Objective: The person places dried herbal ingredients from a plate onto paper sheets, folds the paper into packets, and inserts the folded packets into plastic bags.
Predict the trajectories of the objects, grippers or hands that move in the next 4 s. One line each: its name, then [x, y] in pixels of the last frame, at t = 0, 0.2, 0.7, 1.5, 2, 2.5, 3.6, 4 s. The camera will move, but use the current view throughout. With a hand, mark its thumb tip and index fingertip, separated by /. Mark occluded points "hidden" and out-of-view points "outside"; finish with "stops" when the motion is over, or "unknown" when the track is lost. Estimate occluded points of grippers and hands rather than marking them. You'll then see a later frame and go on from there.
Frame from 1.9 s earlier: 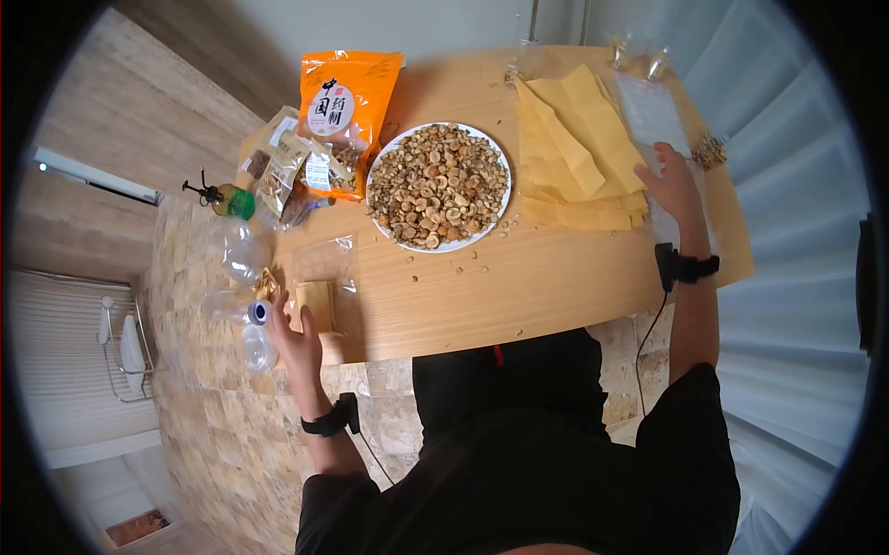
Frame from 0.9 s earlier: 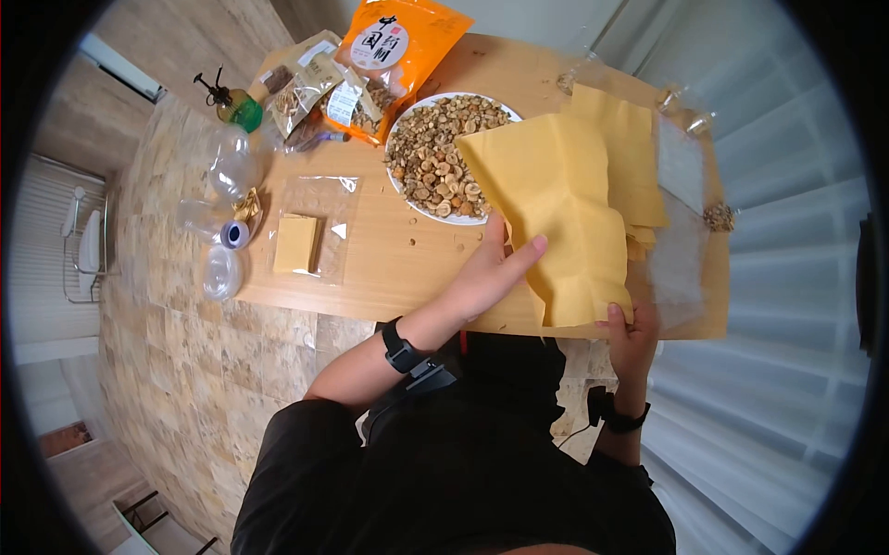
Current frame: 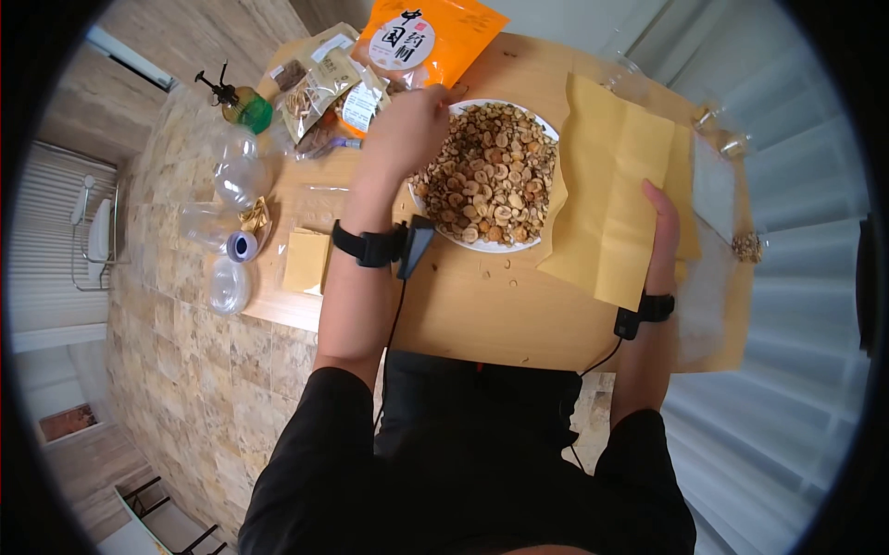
yellow paper sheet: [606, 191] [601, 204] [582, 214] [561, 220] [556, 219] [565, 216] [561, 216] [557, 216]
pinch of dried herb slices: hidden hidden hidden [530, 143] [547, 208] stops
left hand: [455, 106]/[450, 102] [440, 159]/[448, 143] [450, 169]/[455, 150] [519, 148]/[528, 136] [535, 171]/[549, 162] [418, 215]/[426, 171] [445, 198]/[463, 172] [455, 189]/[462, 177]
right hand: [644, 183]/[619, 170] [645, 191]/[623, 178] [631, 196]/[601, 183] [616, 195]/[591, 183] [613, 190]/[589, 178] stops

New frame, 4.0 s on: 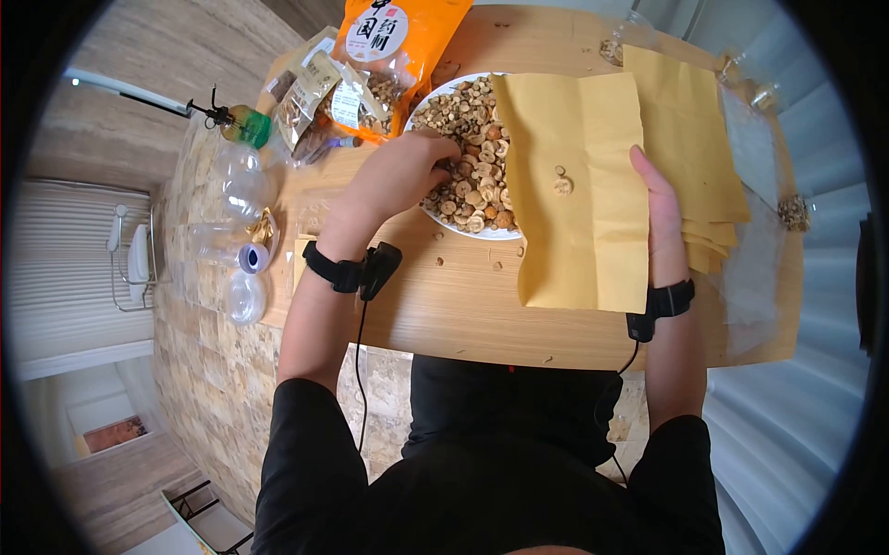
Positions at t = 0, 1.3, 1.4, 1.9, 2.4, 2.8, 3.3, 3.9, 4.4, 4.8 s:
left hand: [448, 174]/[455, 159] [470, 116]/[474, 108] [449, 129]/[454, 119] [455, 180]/[456, 168] [451, 194]/[458, 171] [456, 185]/[466, 167] [467, 145]/[468, 133] [548, 133]/[545, 130] [500, 163]/[499, 144] [510, 187]/[505, 169]

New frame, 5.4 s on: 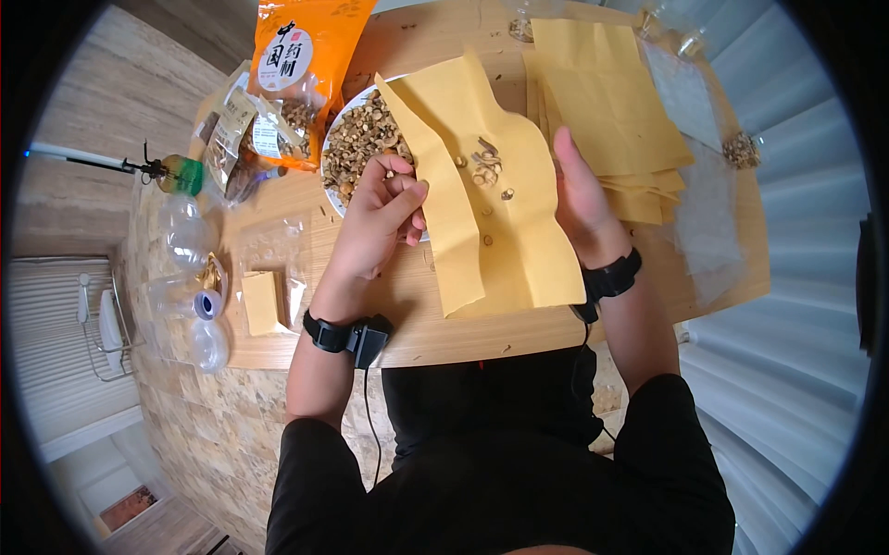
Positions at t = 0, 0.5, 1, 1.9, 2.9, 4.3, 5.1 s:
yellow paper sheet: [486, 191] [469, 189] [462, 187] [473, 232] [459, 221] [457, 219] [476, 193]
left hand: [423, 185]/[410, 171] [428, 186]/[409, 176] [431, 189]/[409, 168] [414, 196]/[438, 180] [430, 190]/[412, 196] [429, 188]/[420, 197] [434, 227]/[453, 190]
right hand: [559, 129]/[496, 132] [504, 150]/[478, 122] [468, 199]/[452, 145] [482, 166]/[446, 164] [474, 168]/[461, 165] [471, 173]/[452, 162] [488, 168]/[465, 152]

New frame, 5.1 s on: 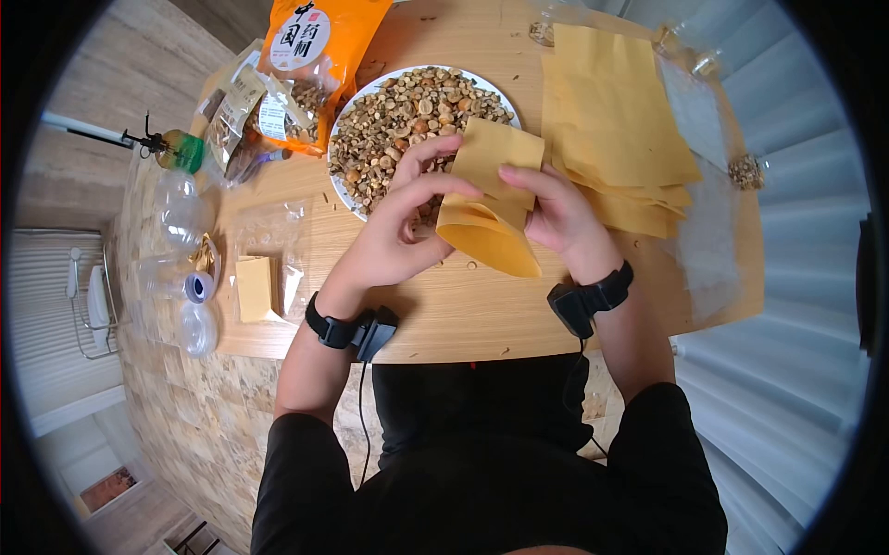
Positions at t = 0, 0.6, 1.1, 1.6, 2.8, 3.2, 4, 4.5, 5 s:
yellow paper sheet: [492, 191] [482, 187] [465, 174] [460, 166] [475, 263] [382, 323] [326, 271] [413, 172] [444, 203]
clear printed plastic bag: hidden hidden hidden hidden [754, 275] [754, 275] [782, 274] [808, 262] [480, 90]
clear plastic bag: hidden hidden hidden hidden hidden hidden [788, 279] [828, 282] [525, 113]
left hand: [447, 223]/[471, 186] [458, 194]/[458, 178] [439, 180]/[436, 191] [424, 171]/[426, 195] [438, 252]/[454, 222] [353, 304]/[370, 288] [285, 247]/[304, 239] [229, 36]/outside [419, 121]/[425, 129]
right hand: [506, 168]/[482, 150] [489, 194]/[472, 159] [498, 174]/[463, 180] [494, 162]/[471, 187] [511, 262]/[525, 282] [719, 285]/[732, 254] [814, 300]/[817, 295] unknown

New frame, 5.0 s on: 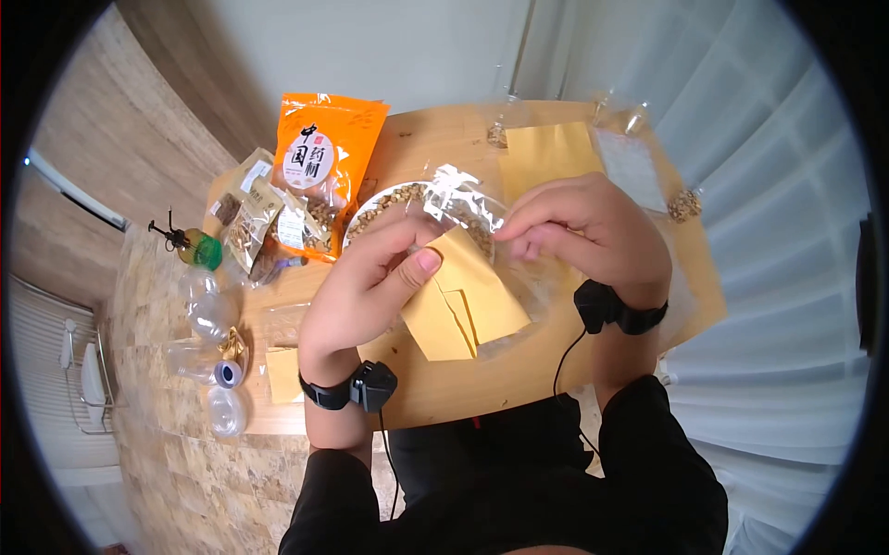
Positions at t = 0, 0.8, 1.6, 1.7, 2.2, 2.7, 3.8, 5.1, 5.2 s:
yellow paper sheet: [458, 297] [437, 246] [400, 281] [403, 284] [408, 288] [404, 276] [404, 257] [408, 204] [409, 206]
clear printed plastic bag: [475, 250] [495, 229] [485, 278] [485, 284] [482, 290] [454, 276] [437, 226] [434, 265] [437, 264]
clear plastic bag: [493, 250] [541, 171] [690, 257] [671, 273] [662, 274] [648, 272] stops
left hand: [443, 257]/[442, 257] [395, 218]/[387, 228] [353, 238]/[360, 246] [357, 241]/[366, 247] [363, 245]/[371, 249] [355, 238]/[356, 252] [369, 235]/[356, 238] [391, 218]/[359, 195] [391, 220]/[351, 183]
right hand: [533, 240]/[508, 233] [555, 190]/[545, 136] [717, 276]/[715, 267] [702, 291]/[702, 280] [681, 297]/[688, 287] [662, 260]/[663, 267] [482, 244]/[467, 210] [476, 236]/[485, 230] [478, 229]/[486, 223]

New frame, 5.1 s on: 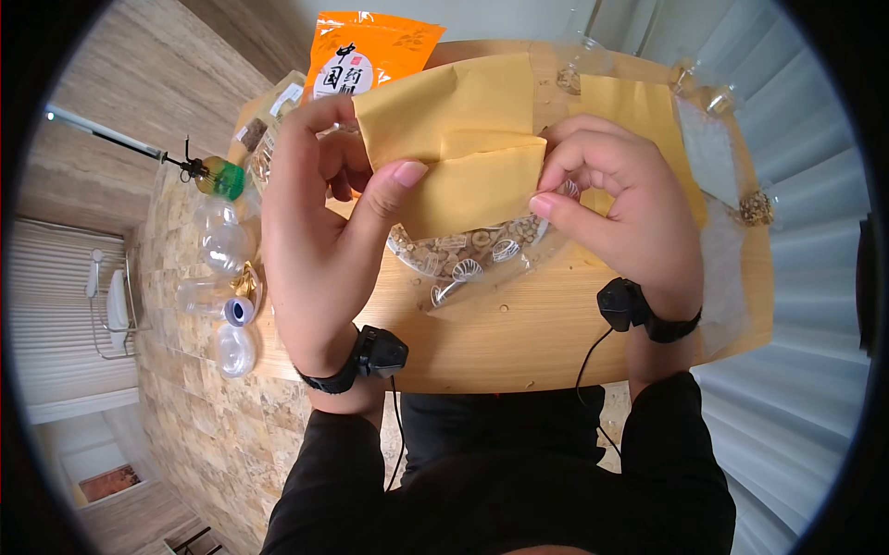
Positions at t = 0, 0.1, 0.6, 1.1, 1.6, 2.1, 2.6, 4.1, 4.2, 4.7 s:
yellow paper sheet: [451, 143] [453, 146] [468, 139] [462, 124] [480, 155] [497, 180] [495, 201] [504, 217] [496, 221] [517, 250]
clear printed plastic bag: [479, 243] [484, 242] [494, 225] [493, 211] [491, 206] [508, 197] [502, 181] [516, 193] [504, 195] [535, 223]
left hand: [424, 160]/[381, 124] [424, 163]/[371, 106] [439, 165]/[393, 95] [422, 148]/[365, 75] [434, 162]/[409, 112] [412, 142]/[385, 85] [430, 146]/[426, 125] [438, 151]/[403, 85] [447, 163]/[423, 99] [481, 248]/[484, 227]
right hand: [542, 199]/[555, 194] [546, 192]/[559, 186] [551, 171]/[560, 156] [566, 163]/[570, 122] [590, 146]/[587, 97] [612, 138]/[622, 90] [604, 142]/[638, 45] [613, 150]/[631, 100] [627, 183]/[625, 102] [660, 145]/[638, 129]

